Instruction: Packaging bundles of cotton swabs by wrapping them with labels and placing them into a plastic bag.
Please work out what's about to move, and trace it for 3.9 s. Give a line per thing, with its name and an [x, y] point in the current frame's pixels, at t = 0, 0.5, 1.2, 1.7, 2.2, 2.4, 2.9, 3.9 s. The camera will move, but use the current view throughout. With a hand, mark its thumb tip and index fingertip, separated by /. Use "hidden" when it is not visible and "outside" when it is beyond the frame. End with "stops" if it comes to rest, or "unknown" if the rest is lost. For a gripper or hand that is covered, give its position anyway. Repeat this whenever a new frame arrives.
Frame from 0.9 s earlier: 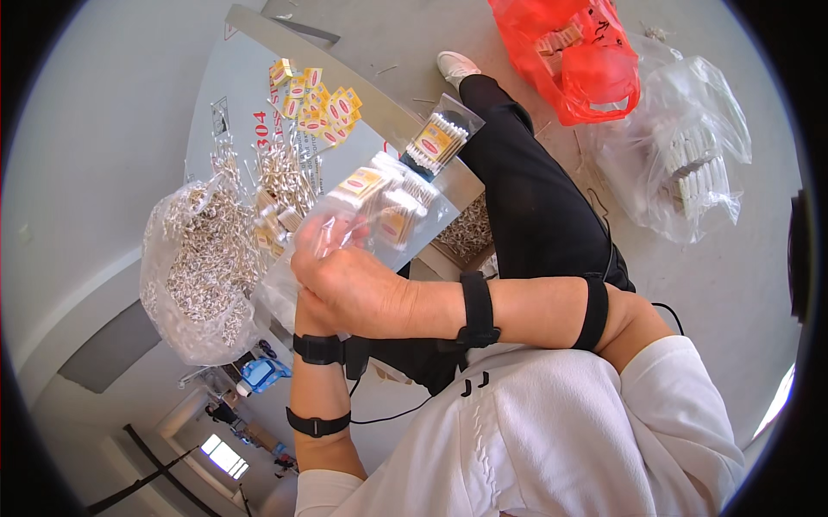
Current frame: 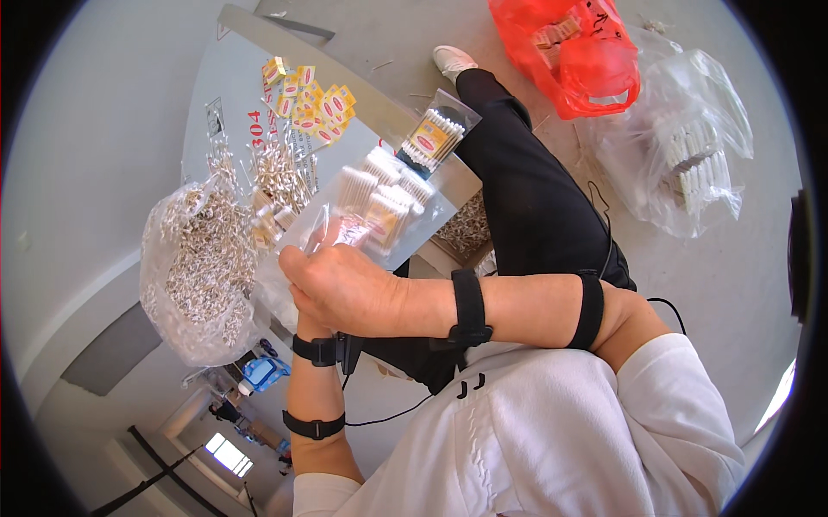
clear plastic bag of cotton swab packs: [352, 222] [356, 216] [336, 232] [332, 236] [334, 230] [338, 230] [338, 225] [357, 214]
left hand: [311, 232]/[332, 206] [319, 214]/[331, 191] [327, 226]/[340, 193] [320, 234]/[321, 209] [313, 258]/[317, 242] [352, 251]/[352, 241] [381, 236]/[357, 206] [378, 236]/[360, 194]
right hand: [301, 289]/[306, 272] [300, 291]/[304, 271] [381, 178]/[377, 142] [373, 182]/[366, 148] [360, 329]/[351, 317] [337, 334]/[332, 324] [340, 318]/[330, 303] [342, 314]/[340, 299]

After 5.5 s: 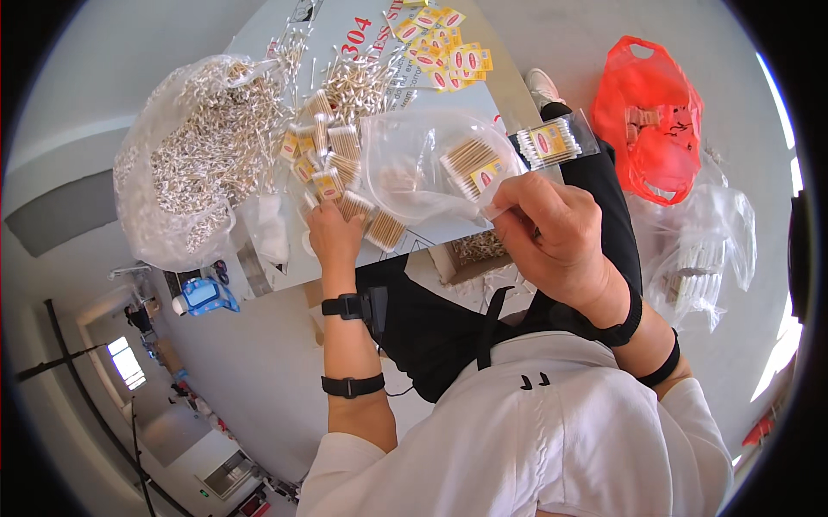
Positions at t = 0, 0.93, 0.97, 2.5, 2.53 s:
clear plastic bag of cotton swab packs: [433, 164] [454, 149] [456, 148] [467, 168] [466, 167]
cotton swab pack with yellow label: [329, 185] [456, 235] [457, 225] [459, 270] [457, 272]
left hand: [357, 216]/[339, 205] [465, 240]/[478, 224] [460, 233]/[473, 208] [429, 265]/[409, 210] [441, 275]/[414, 216]
right hand: [501, 213]/[514, 208] [495, 216]/[495, 235] [500, 205]/[498, 226] [474, 254]/[476, 249] [470, 257]/[474, 246]

